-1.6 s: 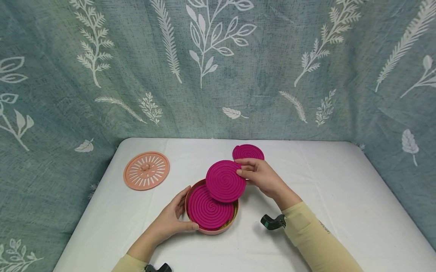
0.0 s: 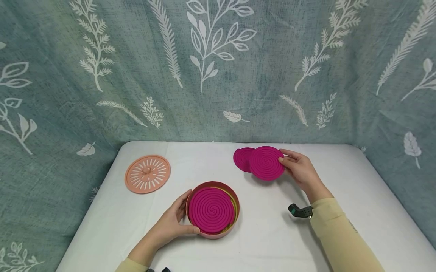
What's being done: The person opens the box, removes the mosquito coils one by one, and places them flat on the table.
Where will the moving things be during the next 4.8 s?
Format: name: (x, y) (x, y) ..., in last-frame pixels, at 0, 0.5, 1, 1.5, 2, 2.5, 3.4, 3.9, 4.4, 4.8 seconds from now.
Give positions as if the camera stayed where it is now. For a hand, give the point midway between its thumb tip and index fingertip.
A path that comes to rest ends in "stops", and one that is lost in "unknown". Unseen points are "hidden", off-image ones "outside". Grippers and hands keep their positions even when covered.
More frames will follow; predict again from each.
magenta spiral mosquito coil: (267, 163) (275, 159) (281, 158) stops
right hand: (282, 153) (290, 151) (297, 151) (300, 152) (299, 152) (298, 154) (298, 154) (300, 155) stops

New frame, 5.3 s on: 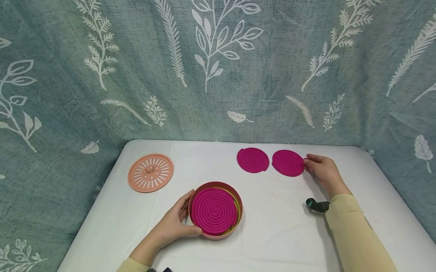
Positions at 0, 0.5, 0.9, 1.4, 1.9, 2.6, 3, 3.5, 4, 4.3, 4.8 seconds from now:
right hand: (307, 156) (301, 150) (287, 153) (268, 162) (250, 172) (229, 182) (226, 184) stops

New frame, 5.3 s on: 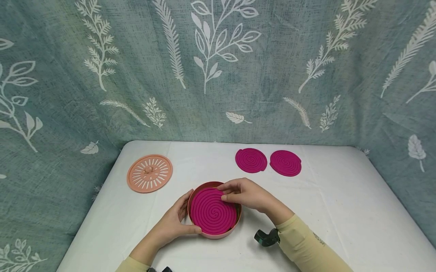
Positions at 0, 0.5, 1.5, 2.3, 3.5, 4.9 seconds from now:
magenta spiral mosquito coil: (214, 211) (214, 212) (214, 209) (223, 195) (277, 175) (321, 164)
right hand: (224, 193) (225, 194) (226, 190) (239, 179) (293, 166) (337, 160)

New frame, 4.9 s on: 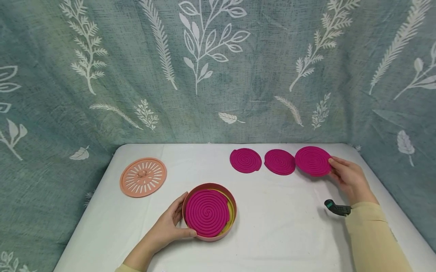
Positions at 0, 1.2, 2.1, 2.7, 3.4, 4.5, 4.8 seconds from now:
right hand: (329, 157) (328, 158) (331, 157) (337, 158) (337, 160) (300, 154) (285, 155)

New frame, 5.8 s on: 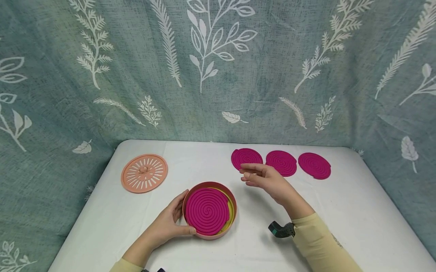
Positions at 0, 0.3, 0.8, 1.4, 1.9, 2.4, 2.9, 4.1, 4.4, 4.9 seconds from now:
right hand: (247, 170) (237, 174) (224, 181) (219, 184) (219, 183) (219, 181) (221, 181) (220, 191) stops

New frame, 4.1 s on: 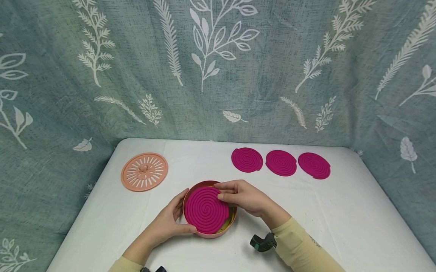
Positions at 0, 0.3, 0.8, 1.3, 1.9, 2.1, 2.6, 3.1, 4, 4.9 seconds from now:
magenta spiral mosquito coil: (207, 210) (207, 210) (207, 210) (208, 210) (209, 207) (210, 203) (218, 196) (229, 191) (250, 185) (251, 191)
right hand: (221, 190) (221, 191) (221, 193) (222, 193) (225, 190) (228, 187) (237, 182) (248, 179) (269, 177) (269, 183)

